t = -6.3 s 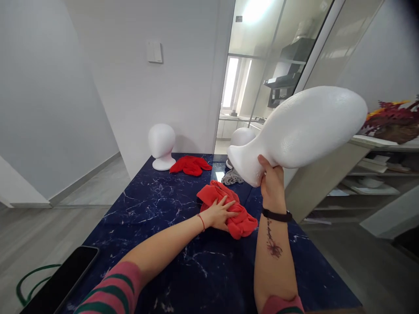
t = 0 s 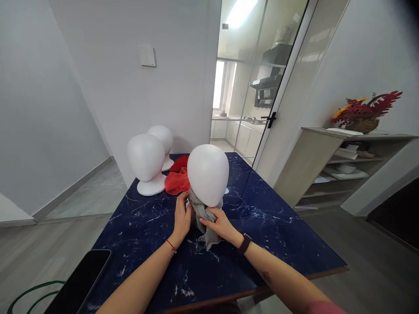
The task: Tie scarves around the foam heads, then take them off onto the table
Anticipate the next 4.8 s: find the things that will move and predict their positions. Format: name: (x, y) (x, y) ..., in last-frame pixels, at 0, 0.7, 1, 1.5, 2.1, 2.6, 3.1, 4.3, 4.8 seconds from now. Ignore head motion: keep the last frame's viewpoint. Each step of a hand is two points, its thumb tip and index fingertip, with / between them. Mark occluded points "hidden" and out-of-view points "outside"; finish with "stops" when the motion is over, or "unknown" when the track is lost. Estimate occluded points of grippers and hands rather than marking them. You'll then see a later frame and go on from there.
white foam head: (208, 179) (208, 180) (208, 180) (208, 180) (208, 180) (208, 180) (208, 180) (220, 179) (234, 179)
left hand: (190, 204)/(191, 195) (180, 204)/(183, 203) unknown
right hand: (201, 219)/(204, 219) (238, 195)/(235, 203) (241, 193)/(246, 191) (231, 199)/(232, 190) (223, 207)/(218, 208) (223, 207)/(220, 210) (229, 207)/(225, 210) (213, 203)/(216, 193) (216, 204)/(219, 194)

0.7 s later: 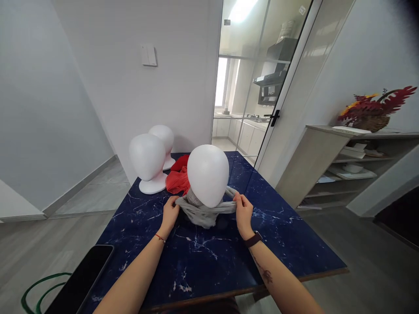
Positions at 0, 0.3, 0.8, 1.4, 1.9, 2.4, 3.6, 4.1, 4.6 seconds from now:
white foam head: (208, 180) (208, 180) (208, 180) (208, 180) (208, 180) (208, 180) (219, 179) (233, 179) (231, 177)
grey scarf: (206, 212) (208, 215) (203, 215) (204, 217) (202, 220) (201, 220) (199, 218) stops
right hand: (237, 195)/(234, 203) (241, 192)/(246, 190) (231, 199)/(231, 190) (223, 207)/(218, 207) (223, 206)/(219, 209) (229, 206)/(225, 209) (213, 202)/(216, 193) (215, 203)/(218, 193) (221, 201)/(225, 192)

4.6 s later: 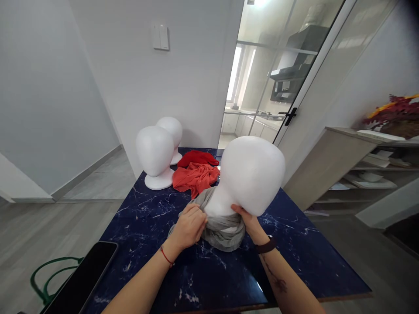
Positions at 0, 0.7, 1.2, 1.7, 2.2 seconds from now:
white foam head: (247, 181) (277, 181) (256, 185) (189, 188) (139, 191)
grey scarf: (219, 229) (222, 223) (200, 238) (200, 238) (200, 222)
left hand: (204, 218)/(207, 222) (204, 218)/(199, 222) (200, 242)/(203, 224) outside/(143, 307) outside/(151, 301)
right hand: (233, 205)/(236, 195) (273, 192)/(261, 185) (219, 213)/(225, 200) unknown

